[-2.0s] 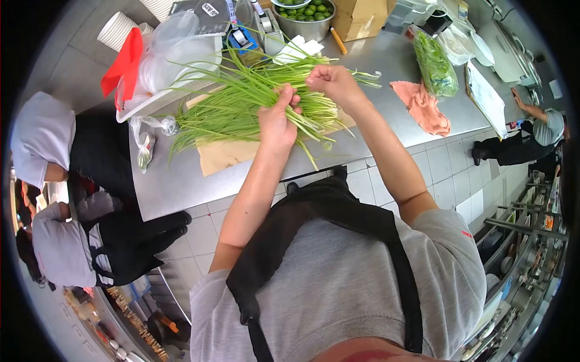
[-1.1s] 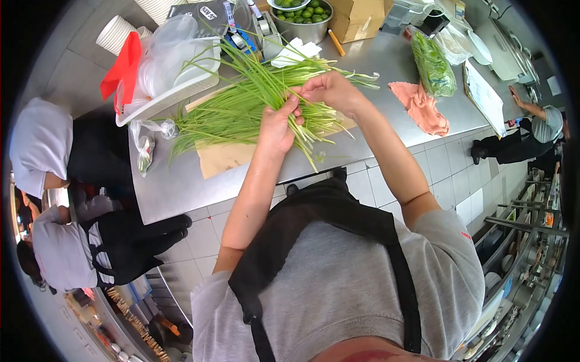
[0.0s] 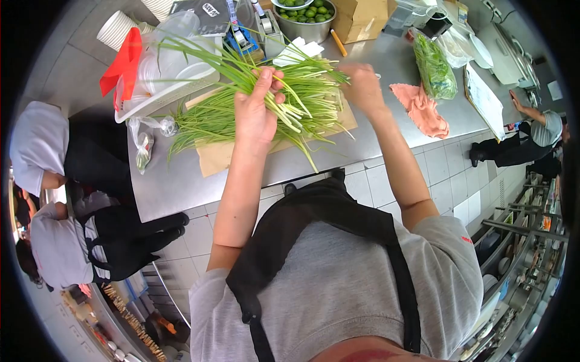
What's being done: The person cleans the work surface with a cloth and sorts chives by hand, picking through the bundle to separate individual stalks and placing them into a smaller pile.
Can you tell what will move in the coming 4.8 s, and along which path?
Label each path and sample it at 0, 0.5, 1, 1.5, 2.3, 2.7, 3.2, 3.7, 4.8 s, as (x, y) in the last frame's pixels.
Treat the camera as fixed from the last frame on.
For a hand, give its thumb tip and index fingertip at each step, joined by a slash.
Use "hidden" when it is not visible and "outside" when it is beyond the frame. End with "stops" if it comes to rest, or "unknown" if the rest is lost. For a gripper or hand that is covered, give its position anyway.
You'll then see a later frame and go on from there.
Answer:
small bunch of chives: (252, 86) (233, 93) (241, 154) (257, 85) (250, 88) (236, 93) (233, 91) (246, 92) (202, 104)
left hand: (266, 69)/(269, 69) (244, 79)/(247, 77) (254, 147)/(262, 146) (283, 70)/(282, 68) (269, 87)/(270, 81) (239, 80)/(242, 75) (228, 75)/(234, 72) (254, 83)/(262, 79) (219, 116)/(225, 126)
right hand: (344, 73)/(339, 65) (320, 60)/(317, 58) (324, 62)/(323, 62) (299, 84)/(295, 77) (287, 66)/(278, 59) (293, 84)/(286, 74) (294, 110)/(294, 116) (313, 71)/(303, 57) outside

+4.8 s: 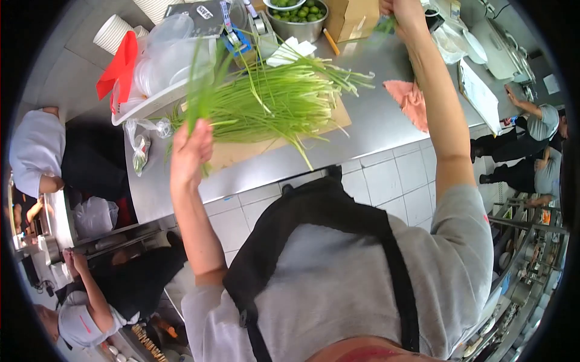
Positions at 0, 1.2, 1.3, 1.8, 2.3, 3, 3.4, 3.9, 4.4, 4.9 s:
small bunch of chives: (197, 104) (271, 64) (274, 60) (374, 72) (368, 75) stops
left hand: (213, 116)/(219, 125) (289, 63)/(295, 57) (296, 62)/(303, 53) (305, 75)/(291, 50) (287, 153)/(281, 98) (254, 152)/(237, 115) (197, 164)/(197, 162) (176, 229)/(200, 223) (173, 221)/(170, 209) (155, 212)/(161, 197)
right hand: outside (294, 89)/(298, 62) (300, 89)/(306, 72) (376, 84)/(388, 82) (296, 88)/(311, 65) (388, 78)/(392, 75) (317, 79)/(322, 70) (283, 61)/(284, 48) (279, 73)/(277, 58) (269, 88)/(268, 72)

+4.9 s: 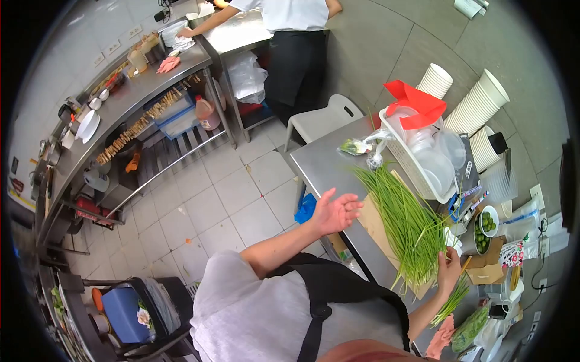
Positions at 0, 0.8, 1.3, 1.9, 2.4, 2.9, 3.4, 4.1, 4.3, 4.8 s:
single chive stalk: hidden hidden hidden (436, 232) (436, 232) (433, 230) (440, 235) (443, 249) hidden hidden
left hand: (333, 186)/(355, 195) (353, 173)/(371, 182) (377, 185)/(384, 180) (422, 233)/(433, 230) (417, 237)/(426, 230) (421, 216)/(425, 212) (429, 231)/(428, 231) (438, 234)/(438, 235) (438, 223)/(437, 225) (430, 232)/(426, 234)
right hand: (442, 252)/(449, 246) (436, 284)/(441, 283) (453, 266)/(454, 270) (454, 248)/(459, 247) (452, 242)/(457, 239) (421, 240)/(424, 241) (427, 237)/(425, 239) (432, 256)/(434, 253) (445, 290)/(445, 290) (452, 274)/(454, 272)

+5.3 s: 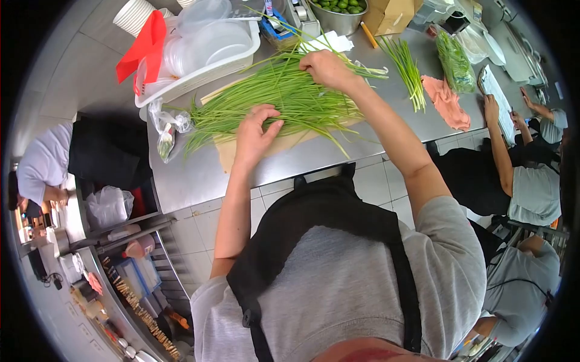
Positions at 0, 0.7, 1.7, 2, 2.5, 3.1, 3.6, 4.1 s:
small bunch of chives: hidden (286, 47) (262, 43) (271, 80) (263, 84) (217, 106) (244, 105) (278, 61)
left hand: (280, 120)/(277, 112) (284, 65)/(287, 63) (273, 41)/(277, 33) (280, 78)/(288, 78) (257, 86)/(267, 93) (222, 100)/(229, 99) (248, 98)/(257, 97) (295, 55)/(297, 54)
right hand: (311, 66)/(304, 65) (299, 49)/(298, 48) (291, 53)/(286, 52) (279, 42)/(255, 33) (289, 44)/(289, 41) (326, 124)/(329, 120) (365, 46)/(361, 50) (313, 61)/(317, 60)

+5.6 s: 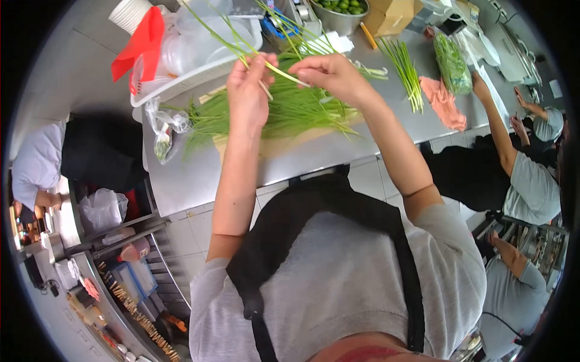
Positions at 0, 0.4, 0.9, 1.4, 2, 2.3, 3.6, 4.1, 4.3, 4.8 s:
small bunch of chives: (249, 60) (205, 92) (289, 89) (304, 90) (287, 73) (288, 86) (220, 117) (257, 105) (280, 91) (280, 83)
left hand: (260, 52)/(261, 57) (204, 77)/(211, 70) (309, 82)/(315, 80) (319, 77)/(328, 82) (309, 65)/(311, 69) (304, 71)/(306, 71) (220, 98)/(223, 95) (279, 90)/(283, 85) (301, 75)/(303, 71) (304, 69)/(302, 71)
right hand: (304, 73)/(297, 69) (342, 112)/(344, 110) (351, 66)/(349, 67) (355, 60)/(356, 62) (328, 76)/(329, 74) (319, 82)/(322, 76) (333, 126)/(330, 122) (375, 48)/(372, 46) (332, 66)/(331, 66) (317, 76)/(317, 76)

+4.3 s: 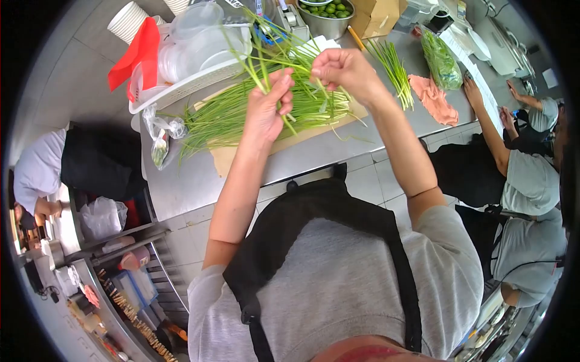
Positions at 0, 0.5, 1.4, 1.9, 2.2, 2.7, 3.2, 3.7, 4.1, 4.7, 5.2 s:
small bunch of chives: (267, 92) (268, 85) (262, 86) (225, 102) (221, 103) (229, 105) (278, 88) (266, 87) (231, 101) (229, 112) (259, 104)
left hand: (287, 76)/(289, 73) (290, 71)/(288, 73) (278, 75)/(284, 73) (218, 85)/(223, 81) (215, 90)/(214, 87) (235, 96)/(232, 88) (293, 75)/(297, 72) (282, 77)/(281, 72) (236, 92)/(235, 86) (237, 110)/(231, 100) (282, 97)/(284, 87)
right hand: (315, 65)/(315, 66) (303, 77)/(302, 77) (294, 88)/(296, 91) (339, 81)/(335, 78) (323, 111)/(322, 109) (338, 66)/(335, 61) (319, 81)/(315, 80) (341, 81)/(338, 69) (314, 111)/(310, 108) (318, 111)/(316, 113) (323, 84)/(321, 81)

